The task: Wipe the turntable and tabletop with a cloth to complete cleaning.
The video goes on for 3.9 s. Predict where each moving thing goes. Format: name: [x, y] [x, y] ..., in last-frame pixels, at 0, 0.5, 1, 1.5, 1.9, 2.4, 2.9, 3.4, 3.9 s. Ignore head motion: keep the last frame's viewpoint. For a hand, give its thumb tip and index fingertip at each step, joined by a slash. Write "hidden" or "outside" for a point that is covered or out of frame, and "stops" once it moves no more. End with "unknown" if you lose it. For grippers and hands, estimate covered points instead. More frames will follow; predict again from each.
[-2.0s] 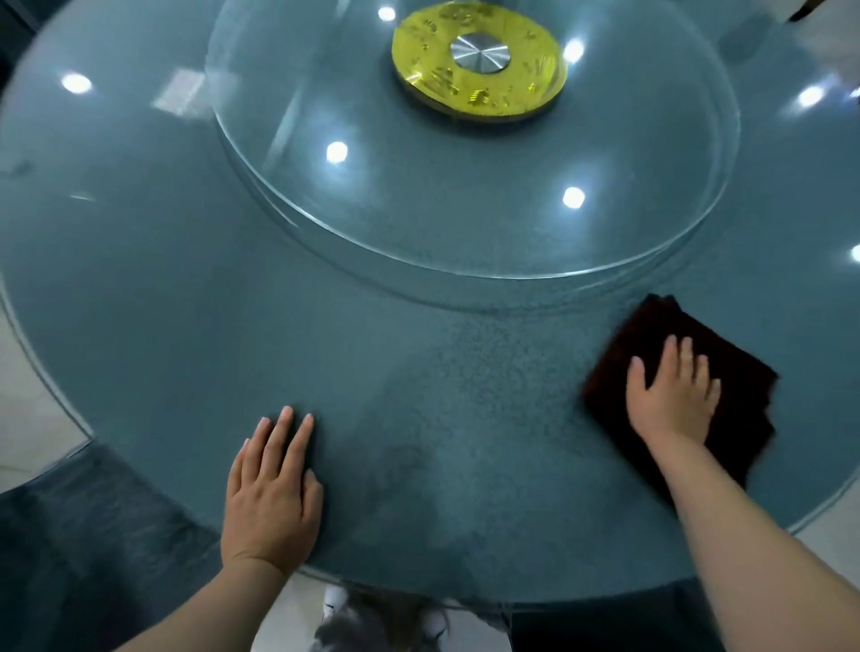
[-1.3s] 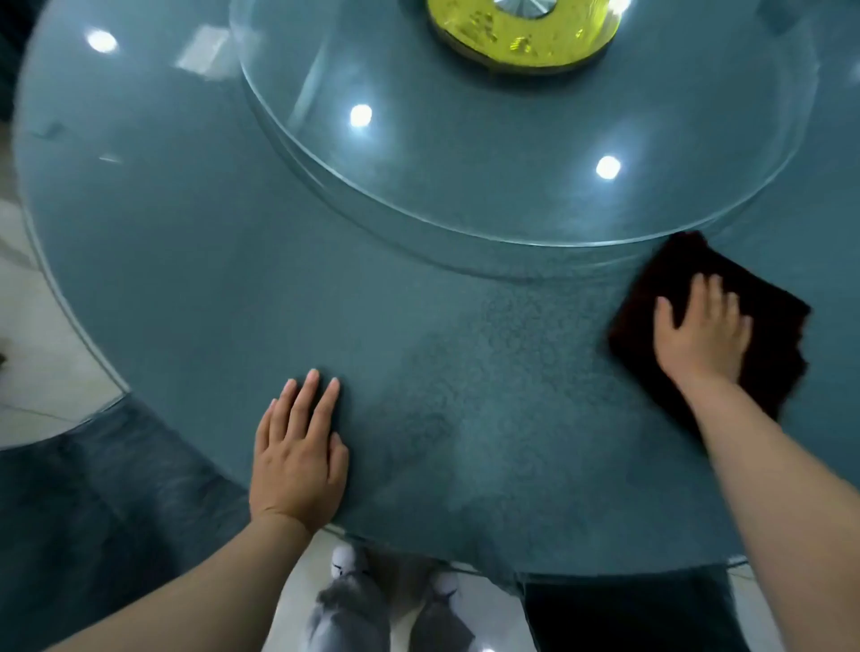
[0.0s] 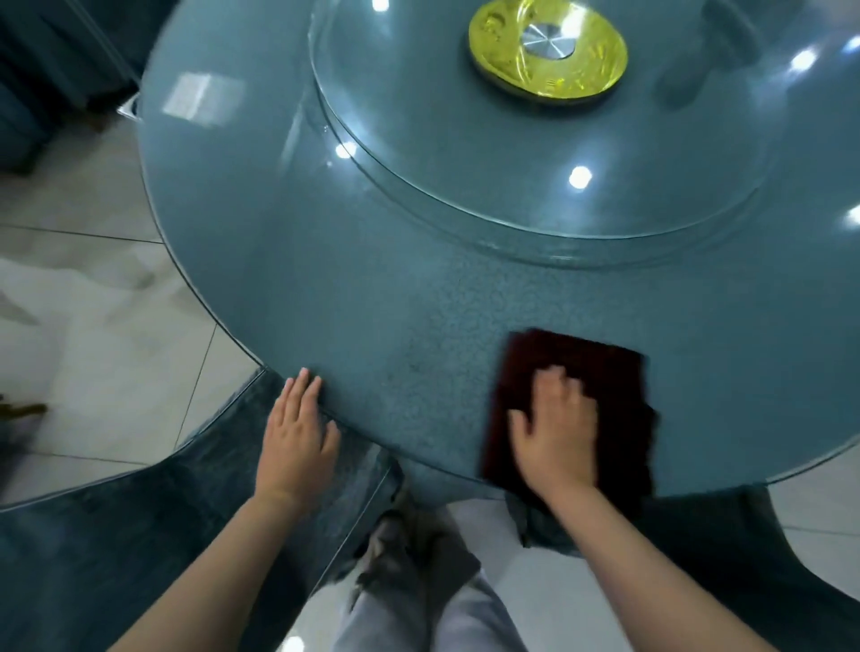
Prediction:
dark red cleaning cloth: [571, 419] [623, 441] [411, 408] [387, 402] [386, 402] [377, 409] [343, 371] [259, 308] [238, 268]
left hand: [333, 421]/[315, 378] [321, 424]/[312, 372] [229, 440]/[234, 377] outside outside [5, 348]/[39, 300] [118, 280]/[153, 245] [136, 221]/[179, 196] [206, 176]/[234, 156]
right hand: [517, 417]/[544, 386] [574, 441]/[598, 404] [353, 411]/[382, 366] [330, 396]/[360, 361] [328, 391]/[363, 358] [322, 390]/[362, 359] [307, 335]/[346, 318] [226, 278]/[274, 271] [193, 249]/[236, 235]

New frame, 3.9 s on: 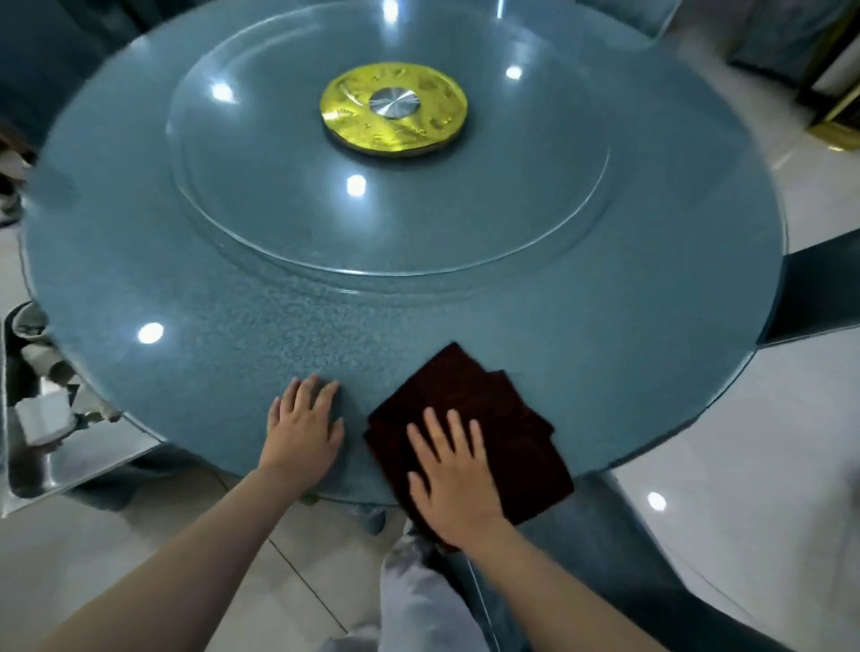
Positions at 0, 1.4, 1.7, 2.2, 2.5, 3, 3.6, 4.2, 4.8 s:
dark red cleaning cloth: [468, 444] [467, 281] [544, 272] [406, 299] [426, 309] [419, 375] [476, 463] [360, 440] [172, 374]
left hand: [340, 419]/[332, 382] [331, 393]/[321, 362] [329, 391]/[320, 359] [317, 387]/[314, 349] [242, 390]/[227, 353] [202, 399]/[213, 360] [134, 406]/[134, 375] [123, 404]/[131, 364] [63, 395]/[70, 353]
right hand: [418, 476]/[421, 430] [421, 288]/[435, 260] [501, 282]/[510, 262] [355, 312]/[370, 283] [382, 325]/[392, 298] [365, 371]/[398, 347] [433, 454]/[479, 447] [304, 455]/[337, 420] [113, 409]/[131, 368]

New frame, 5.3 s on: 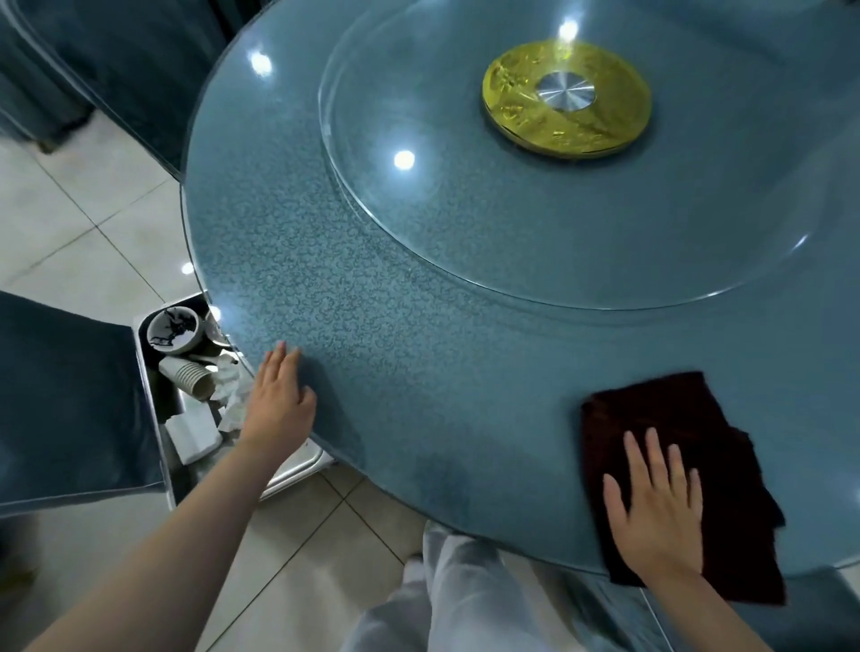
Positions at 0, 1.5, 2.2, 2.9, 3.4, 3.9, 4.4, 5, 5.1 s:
dark red cleaning cloth: [680, 487] [451, 286] [310, 336] [432, 418] [399, 272] [387, 281] [307, 280] [281, 186] [308, 167]
left hand: [304, 383]/[293, 343] [238, 327]/[245, 316] [190, 312]/[209, 281] [180, 341]/[196, 308] [183, 333]/[205, 300] [192, 307]/[202, 273] [154, 297]/[157, 270] [178, 292]/[183, 255] [177, 295]/[182, 257]
right hand: [612, 477]/[633, 446] [401, 303]/[419, 274] [252, 362]/[274, 323] [377, 403]/[418, 382] [346, 270]/[380, 253] [334, 280]/[368, 260] [261, 305]/[277, 271] [235, 204]/[254, 178] [259, 174]/[281, 152]

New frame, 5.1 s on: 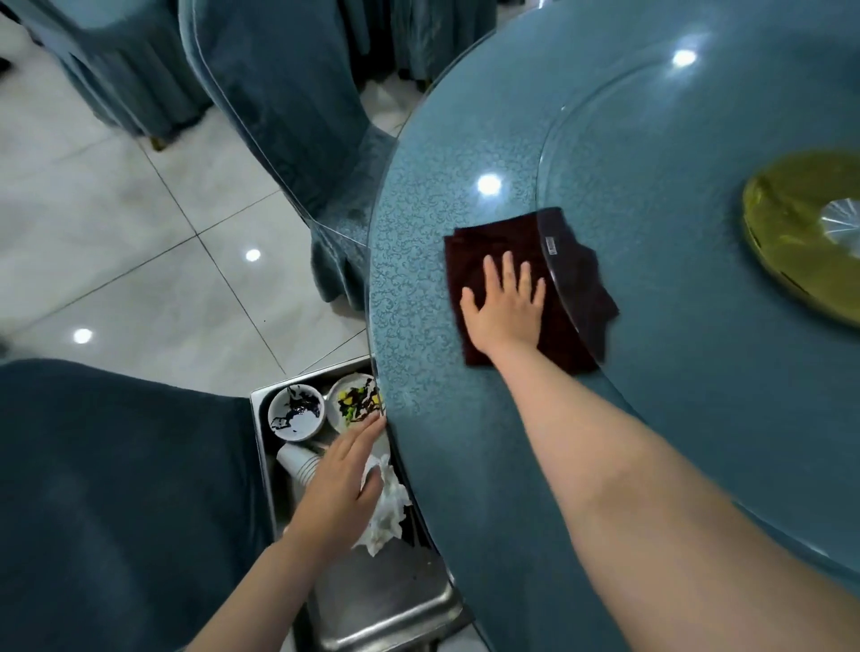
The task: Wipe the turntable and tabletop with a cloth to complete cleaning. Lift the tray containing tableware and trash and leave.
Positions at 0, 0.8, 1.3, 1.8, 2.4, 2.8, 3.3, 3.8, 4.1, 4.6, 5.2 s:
dark red cleaning cloth: [528, 292] [476, 504] [497, 602] outside outside outside outside outside [334, 650] [366, 587] [371, 584]
steel tray with tableware and trash: [360, 518] [360, 518] [360, 518] [360, 518] [360, 518] [360, 518] [360, 518] [360, 518] [360, 518] [360, 518] [347, 504]
left hand: [378, 463]/[387, 412] [353, 504]/[355, 454] [396, 572]/[405, 509] outside/[453, 584] outside/[496, 619] outside outside outside outside/[309, 626] [310, 627]/[291, 597] [290, 574]/[270, 543]
right hand: [468, 293]/[490, 263] [430, 571]/[413, 496] [468, 621]/[436, 561] outside outside/[575, 644] outside outside outside [346, 634]/[342, 623] [421, 562]/[425, 521] [442, 518]/[439, 481]

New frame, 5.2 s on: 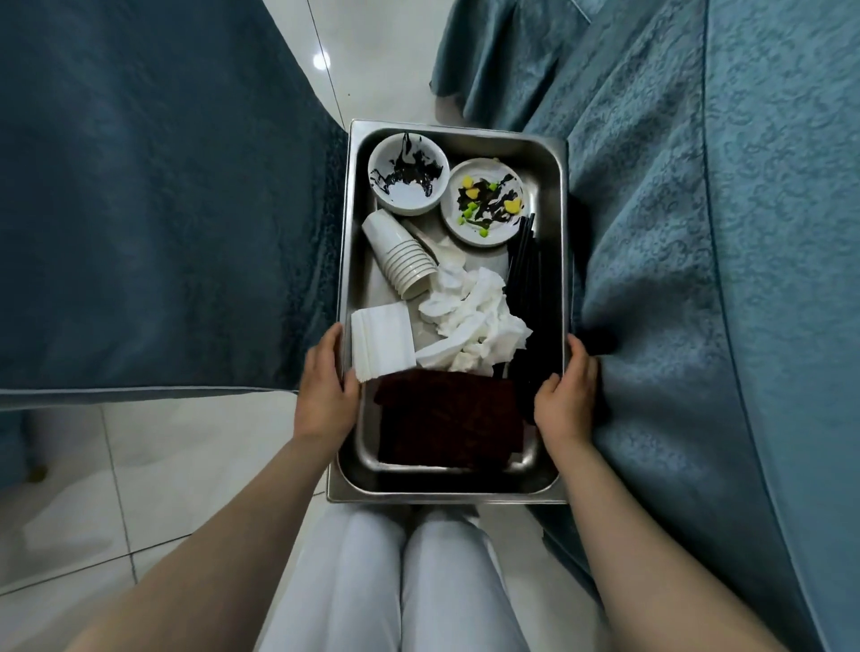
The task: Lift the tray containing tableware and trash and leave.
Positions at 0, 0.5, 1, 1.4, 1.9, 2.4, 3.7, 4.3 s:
dark red cleaning cloth: [449, 419] [442, 463] [426, 607] outside outside hidden hidden hidden
steel tray with tableware and trash: [451, 312] [437, 341] [412, 396] [438, 595] outside hidden hidden hidden
left hand: [348, 368]/[333, 323] [305, 405]/[301, 355] [185, 522]/[168, 444] outside unknown
right hand: [559, 380]/[573, 335] [578, 403]/[587, 357] [649, 481]/[661, 399] outside/[752, 562] outside unknown

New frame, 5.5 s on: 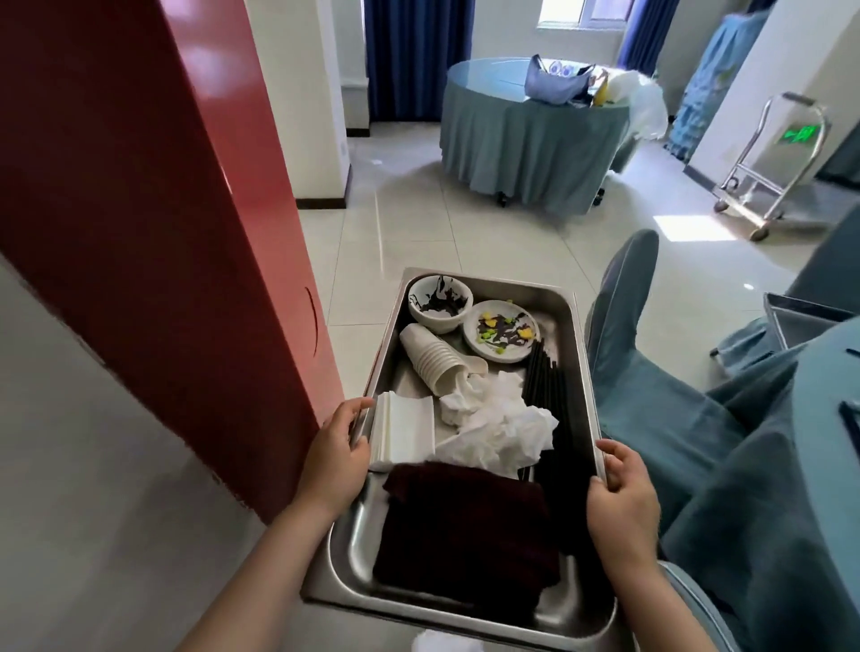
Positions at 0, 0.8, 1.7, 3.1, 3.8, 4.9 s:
dark red cleaning cloth: [468, 540] [483, 256] [562, 172] [703, 123] [768, 112] outside
steel tray with tableware and trash: [476, 444] [486, 221] [570, 152] [717, 111] [785, 103] outside
left hand: [357, 442]/[377, 403] [420, 225]/[427, 207] [524, 150]/[529, 142] [679, 108]/[683, 103] [751, 98]/[756, 95] outside
right hand: [592, 486]/[592, 449] [548, 231]/[544, 212] [615, 160]/[618, 154] [750, 118]/[757, 113] [816, 111]/[824, 107] outside

